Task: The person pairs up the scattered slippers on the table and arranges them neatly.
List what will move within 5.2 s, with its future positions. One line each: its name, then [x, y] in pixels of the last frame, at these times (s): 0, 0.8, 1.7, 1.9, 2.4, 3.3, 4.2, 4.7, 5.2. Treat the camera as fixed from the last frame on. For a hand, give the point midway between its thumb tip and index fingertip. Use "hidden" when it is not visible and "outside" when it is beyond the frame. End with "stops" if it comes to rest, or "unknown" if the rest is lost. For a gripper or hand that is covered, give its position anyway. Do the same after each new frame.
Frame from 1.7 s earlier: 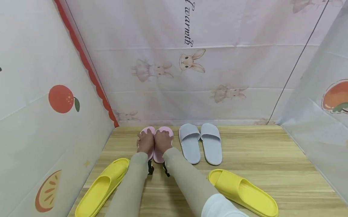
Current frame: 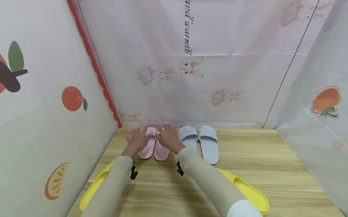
yellow slipper: [97, 184] [97, 184] [97, 184] [97, 184] [107, 182] [115, 186] [120, 192] [124, 195] [131, 198]
yellow slipper: [242, 189] [242, 189] [242, 189] [242, 189] [237, 190] [236, 193] [234, 199] [231, 201] [229, 203]
left hand: [148, 129] [152, 149] [134, 162] [131, 164] [123, 169] [124, 172] [128, 174] [132, 176] [138, 180]
right hand: [155, 131] [163, 147] [198, 167] [206, 170] [219, 179] [223, 184] [221, 187] [219, 188] [217, 189]

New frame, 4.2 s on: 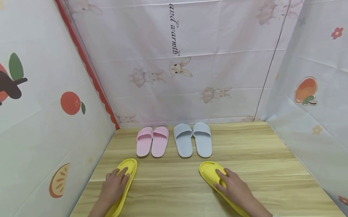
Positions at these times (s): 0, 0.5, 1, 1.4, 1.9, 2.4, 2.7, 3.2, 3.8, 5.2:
yellow slipper: [119, 188] [123, 190] [130, 193] [134, 194] [141, 195] [147, 195] [153, 195] [165, 195] [176, 195] [187, 196]
yellow slipper: [225, 187] [222, 189] [220, 190] [219, 191] [217, 193] [215, 194] [216, 195] [215, 197] [213, 197] [212, 196]
left hand: [126, 171] [130, 173] [135, 176] [139, 177] [146, 177] [153, 178] [160, 177] [172, 178] [182, 179] [194, 184]
right hand: [212, 177] [211, 178] [209, 179] [208, 180] [207, 179] [207, 180] [206, 180] [207, 182] [204, 183] [203, 182]

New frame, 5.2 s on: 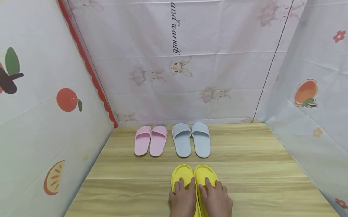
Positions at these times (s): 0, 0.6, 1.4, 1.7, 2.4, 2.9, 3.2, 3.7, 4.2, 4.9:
yellow slipper: [185, 195] [190, 195] [205, 194] [210, 194] [225, 193] [236, 193] [240, 193] [242, 191] [243, 188] [244, 183]
yellow slipper: [210, 195] [215, 196] [231, 197] [237, 197] [251, 197] [264, 198] [266, 197] [269, 194] [270, 190] [269, 185]
left hand: [192, 184] [197, 183] [214, 182] [220, 183] [236, 183] [248, 185] [252, 185] [256, 184] [256, 181] [254, 175]
right hand: [201, 182] [206, 183] [220, 182] [226, 182] [241, 181] [253, 182] [256, 181] [257, 179] [258, 175] [258, 168]

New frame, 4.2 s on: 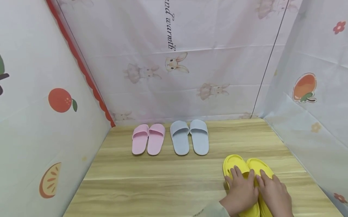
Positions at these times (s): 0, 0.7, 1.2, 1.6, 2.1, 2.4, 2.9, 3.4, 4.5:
yellow slipper: [241, 185] [242, 180] [242, 176] [241, 172] [240, 168] [239, 166] [239, 163] [238, 160] [237, 154]
yellow slipper: [268, 187] [267, 182] [265, 178] [264, 174] [262, 170] [262, 168] [260, 165] [259, 162] [257, 155]
left hand: [254, 178] [252, 172] [252, 168] [252, 165] [250, 161] [250, 160] [250, 157] [248, 154] [246, 148]
right hand: [257, 173] [256, 165] [255, 161] [255, 158] [252, 154] [251, 152] [251, 150] [250, 147] [248, 142]

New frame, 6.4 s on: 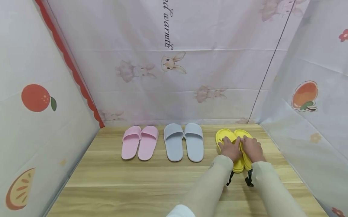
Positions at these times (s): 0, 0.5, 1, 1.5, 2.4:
yellow slipper: [248, 151] [246, 147] stops

